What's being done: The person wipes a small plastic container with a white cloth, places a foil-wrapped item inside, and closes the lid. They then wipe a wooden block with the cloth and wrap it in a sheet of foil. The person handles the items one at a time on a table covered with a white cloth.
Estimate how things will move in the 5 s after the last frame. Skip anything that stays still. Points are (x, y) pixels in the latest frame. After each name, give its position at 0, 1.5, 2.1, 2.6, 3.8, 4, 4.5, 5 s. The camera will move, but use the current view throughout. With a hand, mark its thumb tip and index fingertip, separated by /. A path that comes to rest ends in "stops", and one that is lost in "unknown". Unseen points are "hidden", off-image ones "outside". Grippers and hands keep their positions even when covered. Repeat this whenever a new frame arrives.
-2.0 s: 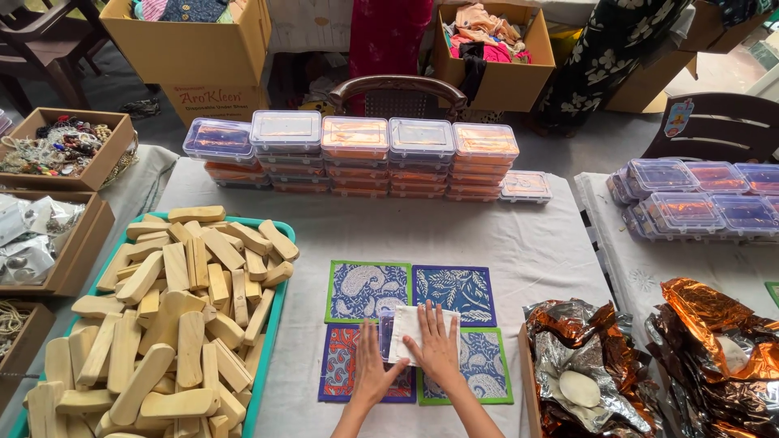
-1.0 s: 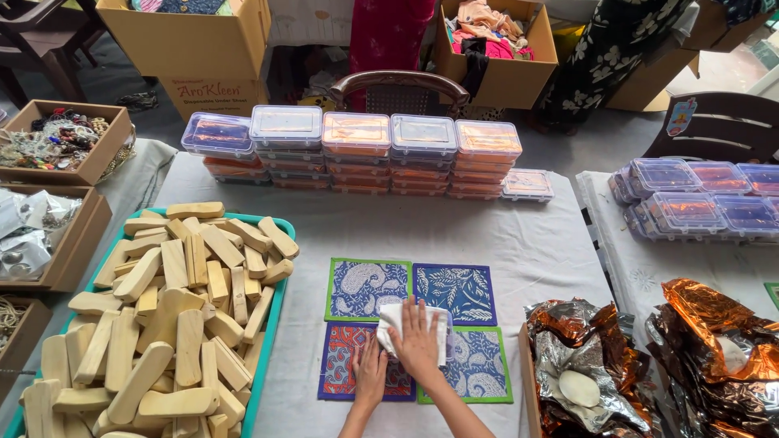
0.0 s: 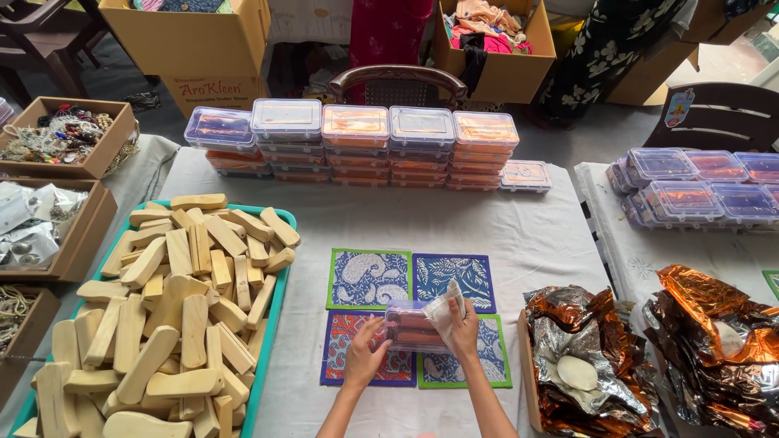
white cloth: (444, 315) (449, 326) (425, 327) (409, 343) (463, 338) (444, 331) (413, 330) (413, 357)
left hand: (391, 340)/(384, 315) (402, 342)/(388, 316) (410, 364)/(378, 310) (397, 358)/(381, 320) (398, 359)/(384, 329) (412, 368)/(385, 324) (403, 353)/(372, 311) (416, 375)/(385, 322)
right hand: (452, 299)/(446, 301) (459, 313)/(444, 309) (423, 324)/(424, 301) (382, 342)/(388, 313) (475, 320)/(469, 306) (451, 317)/(447, 304) (416, 335)/(411, 310) (416, 342)/(408, 333)

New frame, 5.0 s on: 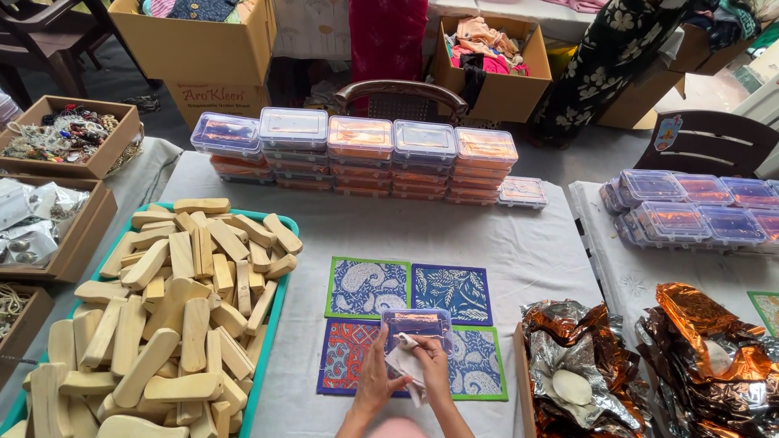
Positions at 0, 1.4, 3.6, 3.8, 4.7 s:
clear plastic container with lid: (416, 332) (452, 312) (535, 183) stops
white cloth: (408, 366) (298, 338) stops
left hand: (413, 382)/(385, 328) (422, 335)/(408, 314) unknown
right hand: (412, 350)/(405, 341) (482, 333)/(480, 327) (555, 192)/(550, 196) (563, 197)/(566, 204) (522, 269)/(513, 265)

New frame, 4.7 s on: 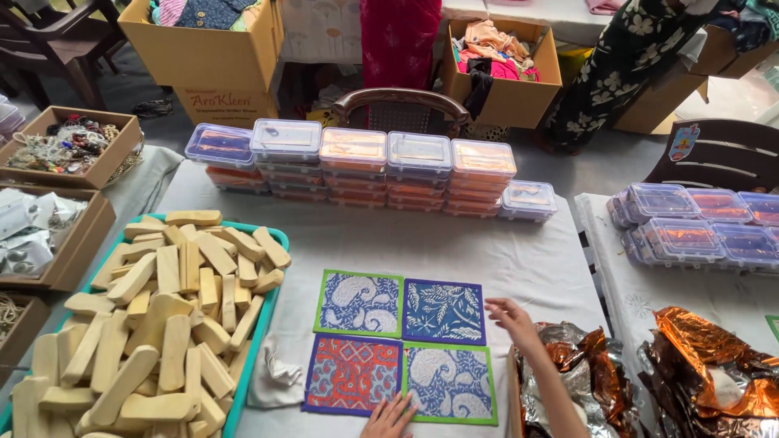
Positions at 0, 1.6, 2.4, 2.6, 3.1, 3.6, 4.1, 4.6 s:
white cloth: (274, 376) (399, 376) (399, 380) (398, 382) (402, 374) (400, 381) (402, 381) (469, 371)
pale wooden block: (271, 247) (271, 247) (271, 247) (271, 247) (271, 247) (254, 266) (370, 308) (384, 350)
pale wooden block: (268, 281) (268, 281) (268, 281) (268, 281) (290, 300) (318, 324) (357, 357) outside
right hand: (491, 307)/(484, 302) (415, 376)/(411, 370) (415, 381)/(410, 375) (413, 383)/(411, 374) (417, 376)/(414, 368) (417, 383)/(413, 375) (419, 382)/(415, 378) (462, 382)/(458, 378)

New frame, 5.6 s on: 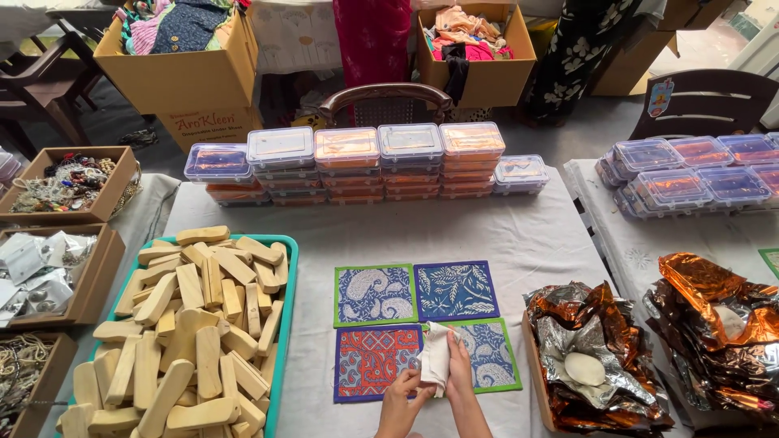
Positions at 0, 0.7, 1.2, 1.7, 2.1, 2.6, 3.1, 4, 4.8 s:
white cloth: (435, 358) (439, 353) (423, 361) (443, 360) (433, 352) (449, 355) (437, 351) (448, 338) (437, 354)
pale wooden block: (428, 365) (434, 343) (421, 328) (422, 348) (434, 334) (431, 341) (439, 333) (446, 343) (420, 341)
left hand: (433, 387)/(428, 377) (444, 373)/(409, 340) (423, 361)/(395, 333) (403, 342)/(409, 333) (436, 362)/(413, 335) (413, 347)/(399, 327) (432, 361)/(416, 345) (439, 365)/(431, 354) (406, 338)/(402, 326)
right hand: (451, 333)/(447, 323) (447, 325)/(433, 324) (428, 330)/(422, 332) (432, 336)/(426, 331) (441, 326)/(433, 323) (446, 331)/(438, 329) (442, 329)/(437, 325) (462, 318)/(450, 314) (438, 334)/(430, 338)

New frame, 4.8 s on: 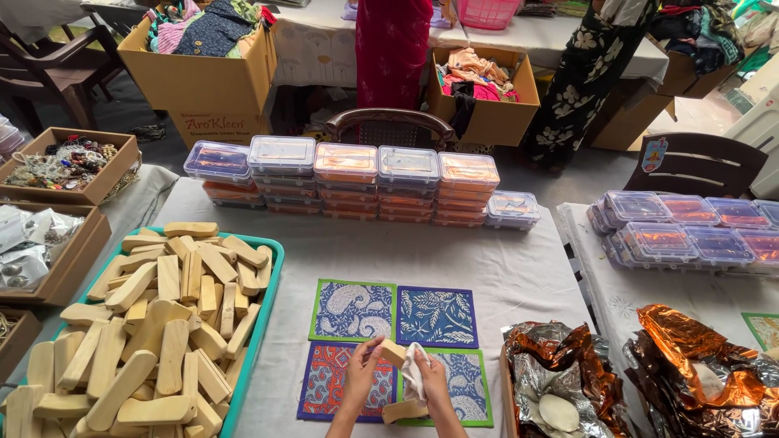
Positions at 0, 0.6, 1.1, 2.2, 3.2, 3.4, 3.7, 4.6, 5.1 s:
white cloth: (414, 371) (426, 365) (418, 377) (419, 372) (458, 353) (433, 366) (430, 366) (401, 378) (433, 358)
pale wooden block: (398, 355) (417, 360) (400, 362) (399, 370) (386, 336) stops
pale wooden block: (404, 411) (404, 411) (404, 411) (404, 411) (405, 387) (397, 361) (424, 380) (382, 363) (431, 380)
left hand: (384, 349)/(382, 337) (416, 377)/(385, 351) (387, 351)/(386, 339) (393, 375)/(381, 349) (402, 403)/(404, 379) (400, 378)/(394, 357) (425, 409)/(423, 383) (391, 377)/(364, 333) (428, 396)/(401, 351)
right hand: (417, 350)/(408, 353) (429, 352)/(413, 351) (421, 353)/(412, 357) (420, 353)/(411, 351) (477, 351)/(461, 337) (440, 359)/(433, 348) (440, 348)/(431, 346) (401, 361)/(393, 362) (440, 351)/(432, 347)

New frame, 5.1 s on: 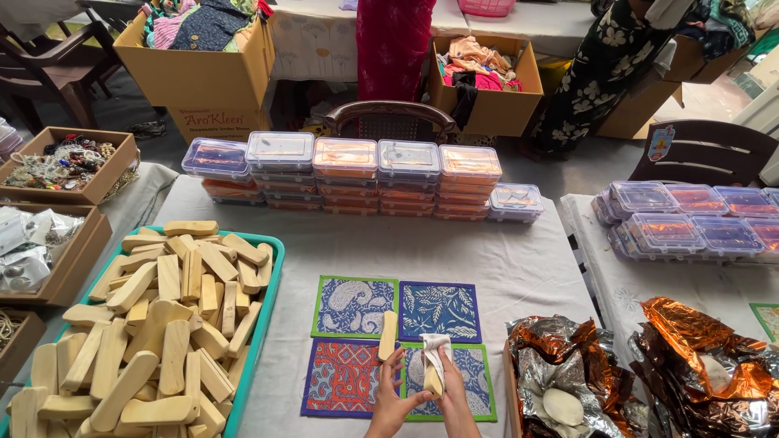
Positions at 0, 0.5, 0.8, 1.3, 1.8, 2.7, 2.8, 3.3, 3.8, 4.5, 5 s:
white cloth: (436, 354) (409, 365) (436, 356) (444, 355) (443, 355) (428, 363) (439, 358) (429, 372) (419, 344) (424, 351) (405, 365)
pale wooden block: (433, 377) (399, 344) (415, 357) (425, 365) (438, 381) (407, 360) (426, 370) (419, 363) (412, 330) (426, 364) (388, 338)
left hand: (431, 393)/(403, 348) (413, 373)/(375, 329) (403, 360)/(399, 349) (406, 364)/(405, 356) (438, 404)/(428, 381) (393, 351)/(395, 340) (407, 366)/(410, 354) (425, 384)/(406, 353) (398, 362)/(396, 342) (429, 389)/(409, 351) (402, 371)/(367, 335)
right hand: (443, 346)/(435, 342) (414, 349)/(408, 342) (437, 344)/(429, 340) (449, 343)/(445, 337) (453, 346)/(442, 343) (430, 350)/(422, 350) (443, 348)/(436, 346) (430, 357)/(419, 352) (421, 354)/(425, 337) (436, 340)/(427, 333) (404, 349)/(400, 339)

